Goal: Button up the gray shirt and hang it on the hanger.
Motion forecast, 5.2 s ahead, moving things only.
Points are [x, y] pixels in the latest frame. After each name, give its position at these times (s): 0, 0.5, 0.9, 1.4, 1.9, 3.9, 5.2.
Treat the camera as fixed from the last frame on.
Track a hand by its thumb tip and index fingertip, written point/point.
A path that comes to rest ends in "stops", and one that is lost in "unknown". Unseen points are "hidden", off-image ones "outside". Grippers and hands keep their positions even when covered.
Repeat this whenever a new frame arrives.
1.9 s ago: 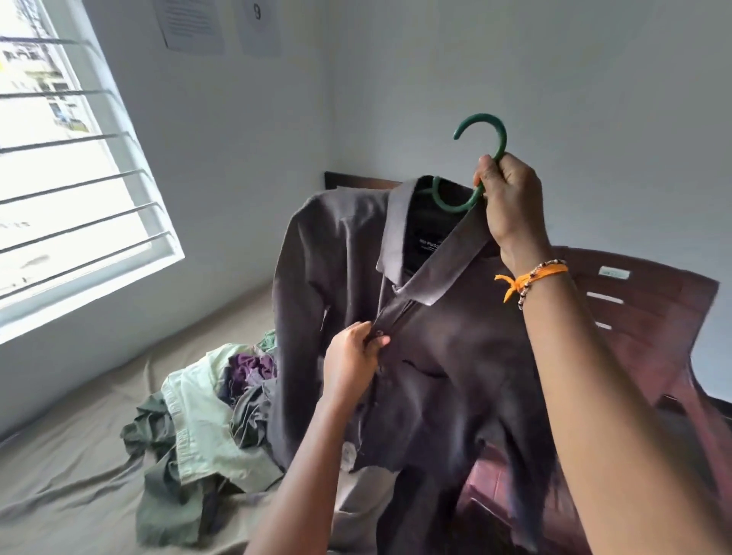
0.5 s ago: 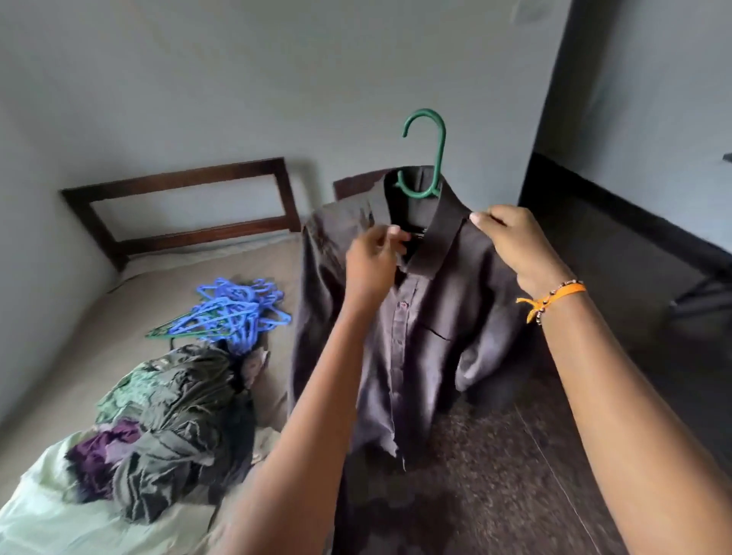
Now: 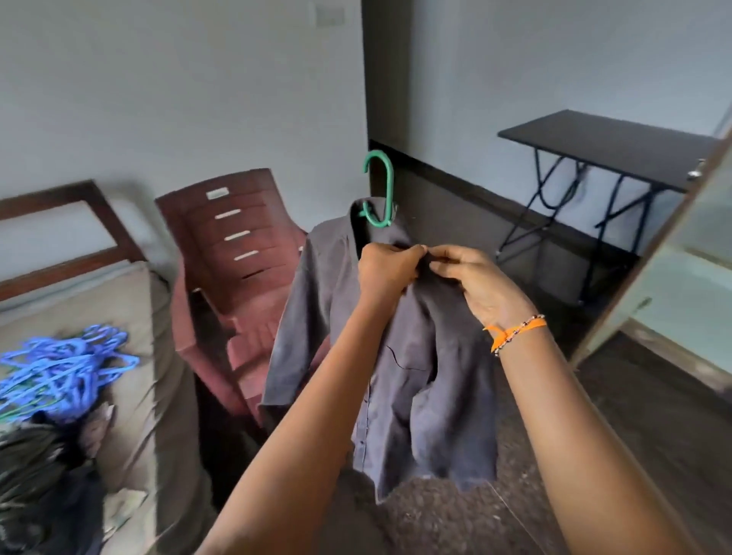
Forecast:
dark gray button-up shirt: [400, 355] [661, 384] outside outside outside outside hidden
green plastic hanger: [382, 220] [671, 224] outside outside outside outside hidden
left hand: [425, 248]/[420, 267] [700, 260]/[703, 270] outside outside outside outside outside
right hand: [428, 269]/[419, 254] [714, 303]/outside outside outside outside outside outside

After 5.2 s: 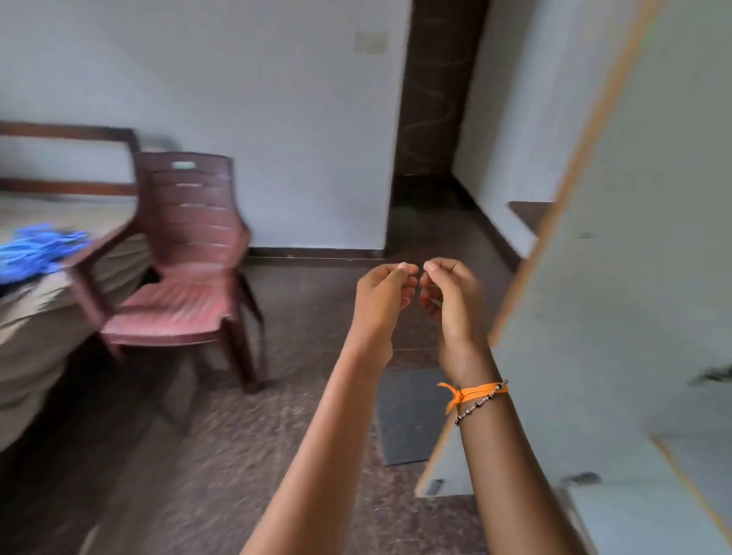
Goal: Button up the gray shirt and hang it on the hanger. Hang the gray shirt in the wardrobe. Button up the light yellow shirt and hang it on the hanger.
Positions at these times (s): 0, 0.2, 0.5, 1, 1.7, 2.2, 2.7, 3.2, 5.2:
left hand: [403, 270]/[422, 272] [224, 287]/[236, 286] [3, 304]/[12, 298] outside outside outside outside outside outside
right hand: [428, 267]/[423, 269] [237, 277]/[229, 279] [17, 285]/[3, 288] outside outside outside outside outside unknown

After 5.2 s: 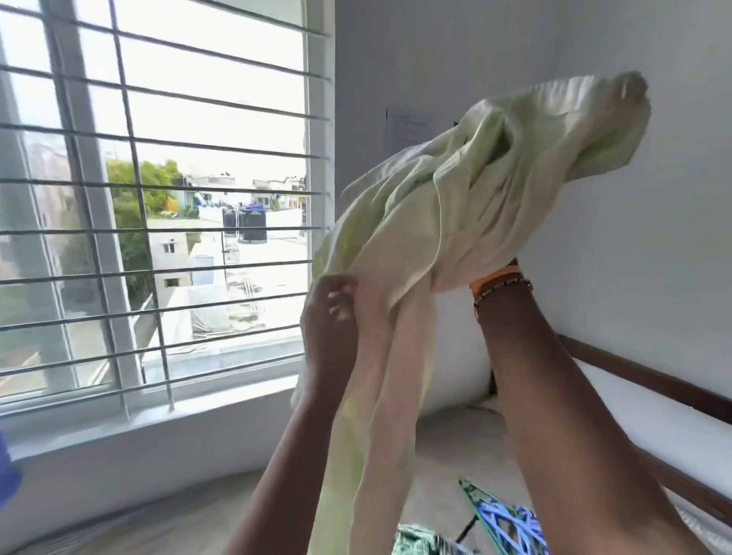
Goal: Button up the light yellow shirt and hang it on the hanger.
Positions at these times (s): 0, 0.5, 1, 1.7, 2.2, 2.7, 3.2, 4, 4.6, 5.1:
light yellow button-up shirt: [417, 252] [415, 447] [411, 527] [428, 505] [434, 447] [420, 350] [422, 354] outside outside outside
left hand: [347, 295]/[361, 284] [401, 358]/[382, 349] [392, 374]/[409, 367] [369, 399]/[373, 406] [379, 286]/[388, 263] [369, 202]/[381, 159] [370, 181]/[351, 91] outside outside [395, 528]/[396, 537]

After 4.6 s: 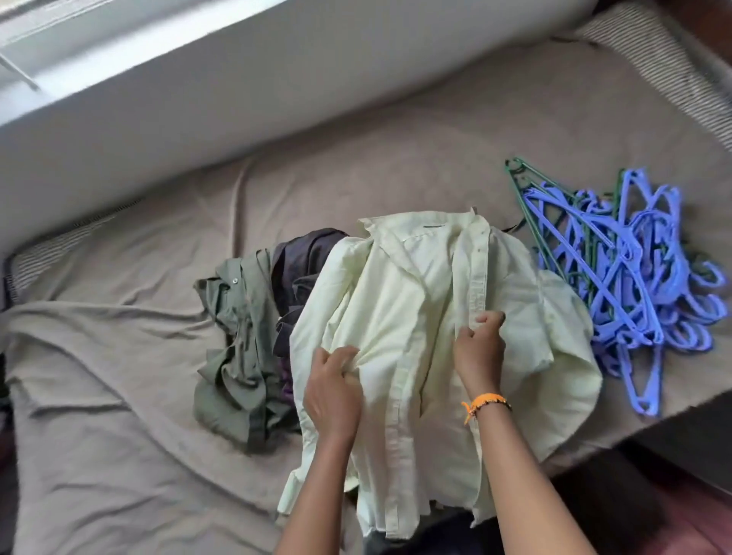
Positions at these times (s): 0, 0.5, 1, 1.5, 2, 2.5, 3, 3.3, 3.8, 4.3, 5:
light yellow button-up shirt: [426, 366] [438, 354] [445, 328] [447, 330] [453, 322] [452, 331] [448, 336] stops
left hand: [344, 375]/[357, 351] [405, 251]/[406, 258] [439, 260]/[453, 263] [429, 245]/[432, 245] [433, 264]/[435, 260] [447, 280]/[447, 270] [444, 264]/[445, 259] [441, 271]/[442, 266] [447, 267]/[445, 269] [446, 268]/[446, 271] [443, 285]/[448, 279]
right hand: [468, 332]/[470, 321] [478, 262]/[480, 258] [467, 244]/[450, 236] [458, 239]/[469, 244] [475, 261]/[486, 262] [454, 274]/[464, 264] [452, 274]/[452, 256] [452, 273]/[449, 261] [440, 277]/[444, 275] [445, 275]/[452, 269] [442, 280]/[451, 278]

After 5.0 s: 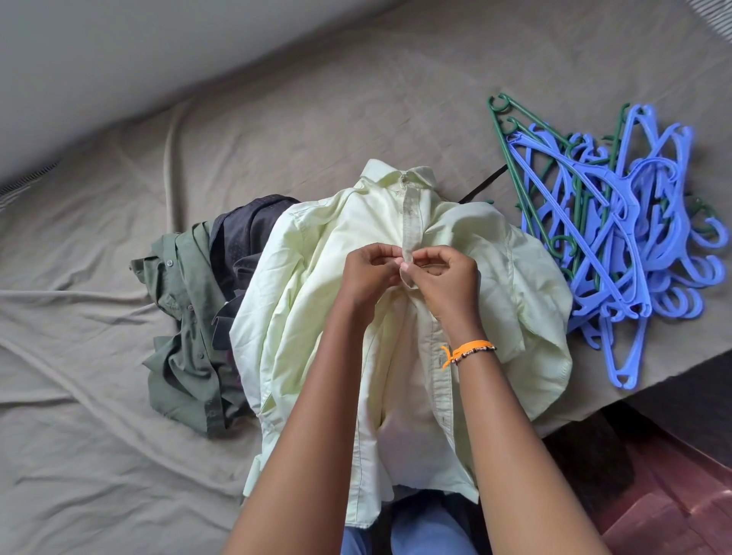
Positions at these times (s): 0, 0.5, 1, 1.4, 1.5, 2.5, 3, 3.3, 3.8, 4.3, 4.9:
light yellow button-up shirt: [406, 332] [402, 331] [403, 330] [406, 330] [406, 331] [405, 334] [410, 342] [409, 345] [402, 365] stops
left hand: [403, 266]/[407, 261] [409, 259]/[406, 261] [402, 261]/[401, 258] [409, 266]/[403, 258] [404, 266]/[400, 257] [412, 386]/[423, 379] [400, 361]/[401, 362] [385, 401]/[392, 395] [413, 414]/[424, 412] [410, 412]/[413, 414] [418, 410]/[417, 408]
right hand: [401, 261]/[412, 258] [409, 265]/[413, 266] [405, 264]/[411, 262] [419, 259]/[416, 263] [421, 260]/[418, 261] [438, 313]/[444, 327] [437, 347]/[442, 339] [442, 370]/[452, 376] [425, 405]/[435, 392] [437, 411]/[450, 409] [426, 419]/[446, 414]

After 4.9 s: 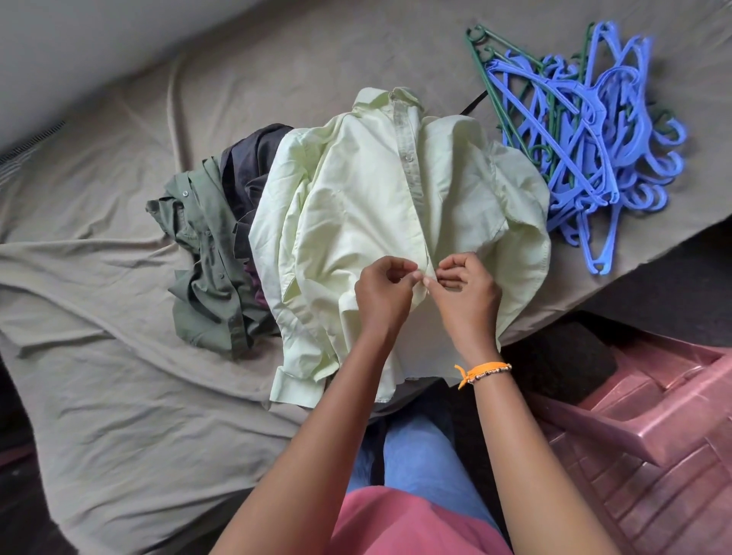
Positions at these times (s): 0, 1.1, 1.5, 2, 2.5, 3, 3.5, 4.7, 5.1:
light yellow button-up shirt: [403, 235] [406, 236] [403, 238] [400, 259] [399, 269] [401, 265] [402, 267] [400, 263] [397, 260]
left hand: [419, 274]/[417, 269] [383, 302]/[403, 291] [392, 337]/[392, 324] [407, 354]/[407, 358] [421, 349]/[423, 346] [406, 340]/[414, 336] [421, 342]/[417, 339] [421, 338]/[410, 341] [413, 336]/[409, 338]
right hand: [425, 278]/[441, 267] [443, 291]/[453, 278] [447, 318]/[446, 311] [433, 335]/[442, 328] [431, 344]/[421, 335] [431, 349]/[435, 341] [429, 345]/[440, 339] [413, 342]/[424, 342] [419, 342]/[419, 340]

